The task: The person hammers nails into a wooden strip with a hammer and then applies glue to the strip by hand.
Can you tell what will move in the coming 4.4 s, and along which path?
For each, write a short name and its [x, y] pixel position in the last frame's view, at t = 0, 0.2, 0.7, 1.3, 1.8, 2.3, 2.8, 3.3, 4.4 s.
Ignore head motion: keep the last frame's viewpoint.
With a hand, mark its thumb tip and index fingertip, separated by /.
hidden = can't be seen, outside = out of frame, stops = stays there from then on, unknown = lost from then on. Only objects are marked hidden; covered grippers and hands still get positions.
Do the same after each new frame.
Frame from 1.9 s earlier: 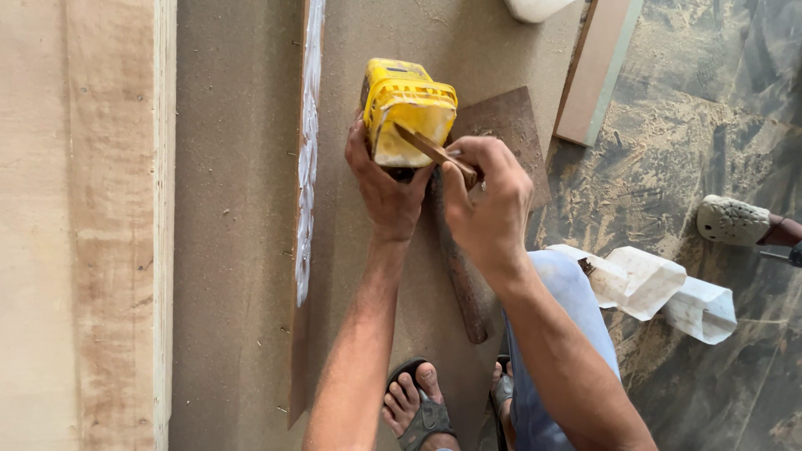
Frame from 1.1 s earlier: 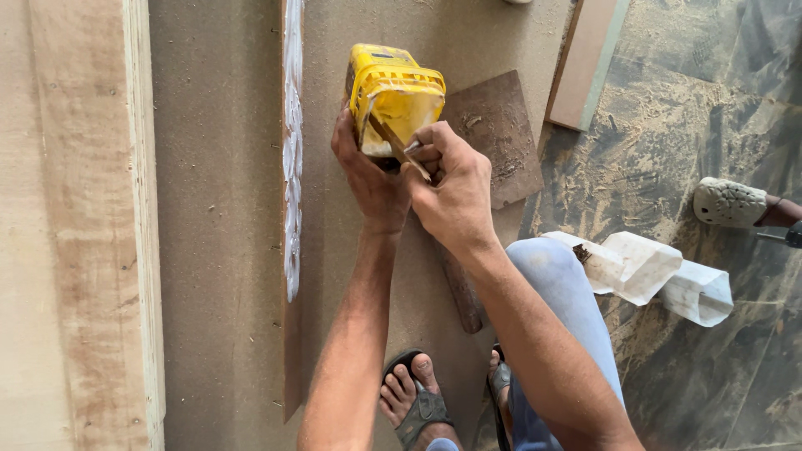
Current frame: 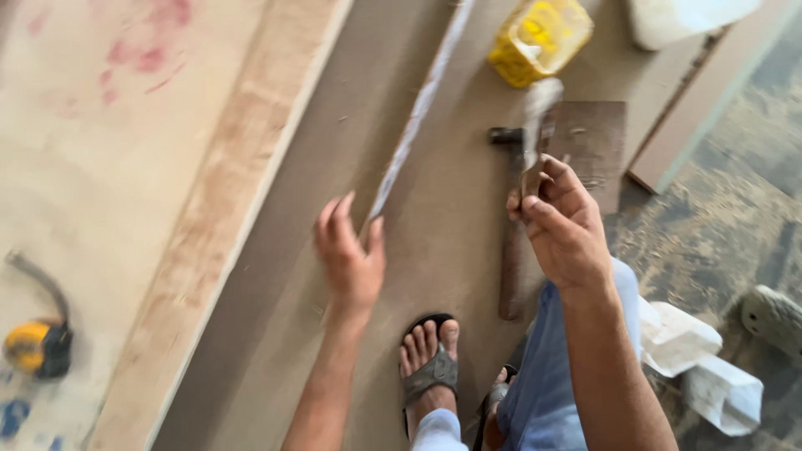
small wooden glue stick: [534, 144] [454, 181] [399, 193] [374, 243] [363, 264] [536, 63] [472, 57] stops
long wooden strip with nails: [416, 119] [416, 119] [397, 134] [397, 104] [390, 93] [379, 123] [381, 141] [379, 144] [376, 131]
left hand: [384, 223]/[356, 199] [348, 283]/[328, 271] [333, 285]/[361, 273] [310, 261]/[346, 261] [302, 251]/[339, 251] [306, 253]/[338, 252] [315, 258]/[344, 254] [313, 259]/[341, 254] [311, 250]/[339, 243]
right hand: [528, 201]/[530, 159] [474, 215]/[468, 175] [408, 226]/[417, 191] [398, 261]/[400, 243] [401, 286]/[393, 261] [562, 73]/[563, 38] [409, 221]/[374, 191] [398, 248]/[359, 231] [391, 256]/[353, 212]

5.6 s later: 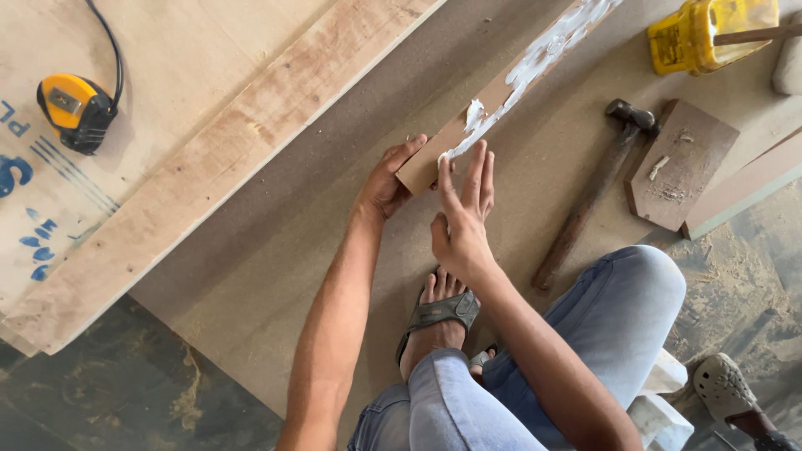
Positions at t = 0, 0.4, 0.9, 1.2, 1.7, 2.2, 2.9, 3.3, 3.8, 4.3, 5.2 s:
long wooden strip with nails: [519, 80] [511, 84] [506, 87] [504, 86] [502, 91] [499, 91] [502, 92] [502, 94] [501, 98] [501, 92] [491, 100]
right hand: [448, 221]/[441, 161] [438, 241]/[424, 185] [454, 199]/[443, 163] [482, 166]/[473, 109] [514, 132]/[509, 83] [494, 151]/[478, 105] [453, 196]/[441, 138] [453, 193]/[434, 159] [484, 165]/[473, 111] [445, 204]/[427, 153] [488, 173]/[473, 117]

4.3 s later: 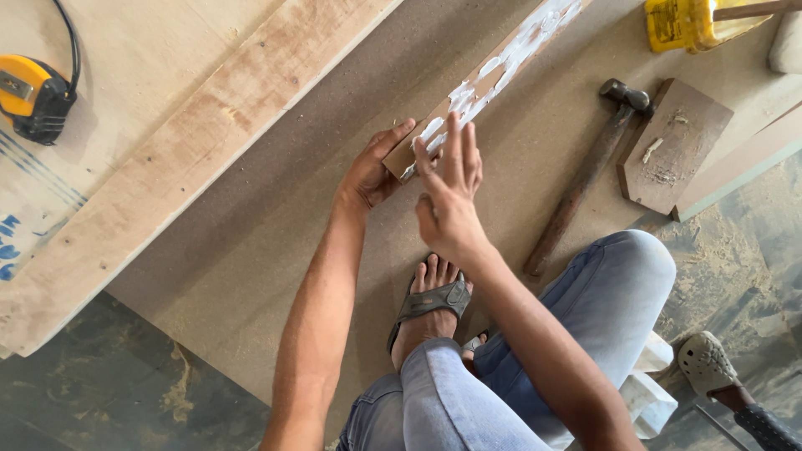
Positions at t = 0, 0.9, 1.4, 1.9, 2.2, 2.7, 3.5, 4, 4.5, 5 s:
long wooden strip with nails: [495, 74] [485, 82] [482, 82] [488, 81] [488, 84] [484, 85] [495, 93] [553, 69] [569, 57] [561, 60]
left hand: [407, 124]/[421, 137] [405, 126]/[431, 131] [402, 126]/[427, 135] [405, 130]/[421, 141] [404, 129]/[419, 139] [402, 129]/[426, 134] [411, 131]/[436, 141] [421, 145]/[440, 156] [421, 160]/[436, 162] [422, 151]/[435, 155]
right hand: [436, 192]/[417, 139] [480, 160]/[466, 101] [458, 189]/[435, 143] [421, 212]/[398, 158] [414, 221]/[388, 177] [437, 211]/[425, 162] [474, 184]/[483, 123] [489, 4]/outside [413, 14]/outside [408, 52]/outside

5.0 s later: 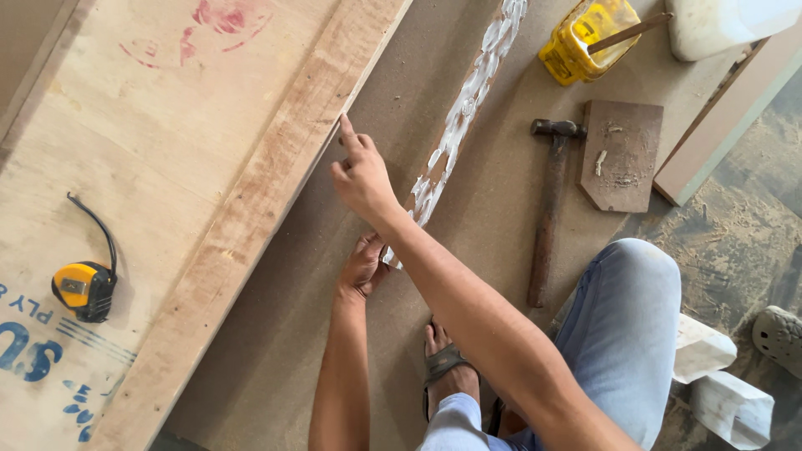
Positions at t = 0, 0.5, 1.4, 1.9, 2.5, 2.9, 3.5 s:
long wooden strip with nails: [461, 113] [479, 80] [476, 115] [349, 38] [323, 14] [348, 5] hidden
brown board with cut corner: [622, 155] [622, 155] [622, 155] [622, 155] [609, 88] [591, 21] outside
hammer with wooden handle: [549, 208] [549, 208] [549, 208] [549, 208] [549, 208] [549, 208] [534, 174]
left hand: [388, 231]/[402, 227] [390, 223]/[414, 225] [443, 167]/[418, 116] [368, 186]/[332, 146] [287, 245]/[228, 215] [343, 208]/[290, 184] [497, 203]/[479, 165]
right hand: [340, 168]/[347, 114] [432, 139]/[459, 95] [427, 201]/[431, 150] [605, 160]/[668, 141] [567, 140]/[663, 69] [543, 46]/outside [483, 195]/[527, 153]

